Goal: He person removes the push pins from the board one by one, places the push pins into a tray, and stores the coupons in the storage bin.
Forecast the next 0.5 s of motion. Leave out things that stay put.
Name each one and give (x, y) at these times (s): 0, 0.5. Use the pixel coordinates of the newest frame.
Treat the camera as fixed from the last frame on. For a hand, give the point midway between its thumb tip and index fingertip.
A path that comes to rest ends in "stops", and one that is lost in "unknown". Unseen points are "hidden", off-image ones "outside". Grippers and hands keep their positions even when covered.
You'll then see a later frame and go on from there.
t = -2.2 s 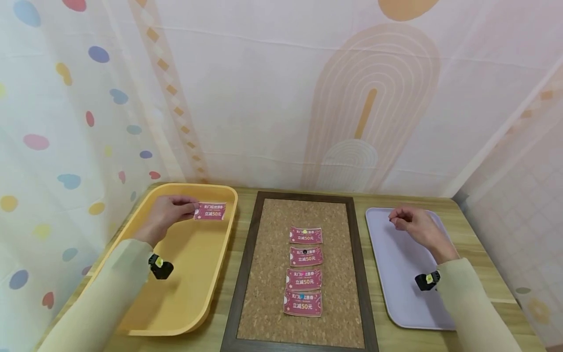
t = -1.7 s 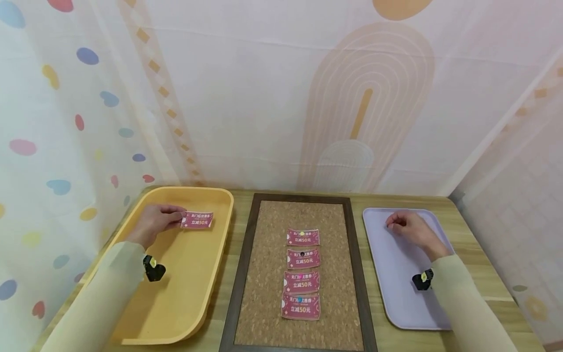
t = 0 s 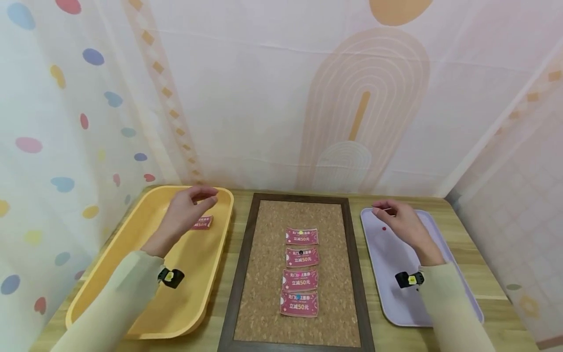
left hand: (205, 195) (231, 199)
right hand: (359, 207) (337, 206)

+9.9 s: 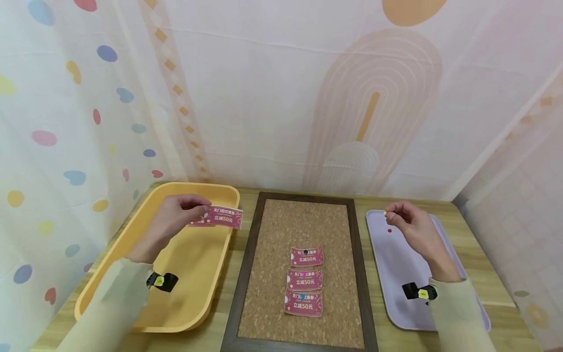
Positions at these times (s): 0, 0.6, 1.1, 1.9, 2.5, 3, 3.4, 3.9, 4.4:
pink coupon: (223, 217) (210, 219) (204, 227) (200, 236) stops
pale yellow push pin: (385, 214) (395, 220) (402, 227) (401, 238) (400, 239) (398, 238) hidden hidden hidden
left hand: (198, 206) (184, 210) (180, 217) (177, 225) (175, 227) (178, 213) (206, 212) (228, 219) (253, 228)
right hand: (373, 215) (382, 220) (387, 225) (389, 238) (388, 240) (384, 238) (374, 230) (359, 223) (340, 228)

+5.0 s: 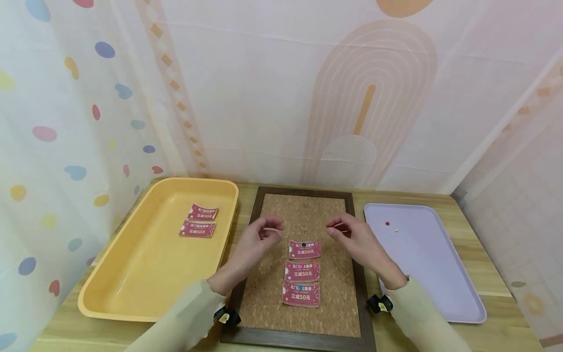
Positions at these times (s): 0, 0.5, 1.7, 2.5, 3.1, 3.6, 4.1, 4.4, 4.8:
left hand: (269, 228) (278, 236) (283, 242) stops
right hand: (314, 227) (300, 233) (291, 240) stops

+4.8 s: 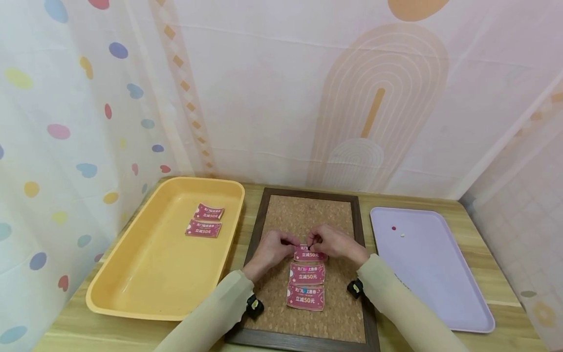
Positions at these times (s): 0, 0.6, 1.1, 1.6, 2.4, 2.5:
pink coupon: (309, 252) (309, 252) (307, 252) (308, 251) (303, 238) (299, 236)
black push pin: (310, 245) (310, 246) (310, 246) (311, 242) (323, 220) (328, 219)
left hand: (284, 246) (284, 246) (284, 246) (283, 243) (277, 226) (273, 224)
right hand: (298, 246) (298, 246) (297, 248) (300, 239) (312, 220) (317, 219)

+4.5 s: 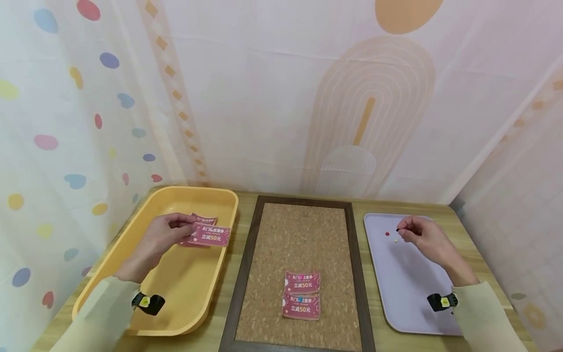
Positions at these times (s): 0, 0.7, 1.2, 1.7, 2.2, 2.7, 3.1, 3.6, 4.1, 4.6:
pink coupon: (210, 236) (193, 247) (188, 254) stops
black push pin: (397, 230) (399, 240) (399, 246) stops
left hand: (186, 224) (170, 238) (164, 246) (165, 247) (170, 226) (203, 223) (237, 239) (261, 259) (269, 263) (273, 269)
right hand: (384, 230) (386, 241) (385, 246) (384, 247) (389, 237) (387, 227) (369, 234) (347, 245) (326, 254) (308, 255)

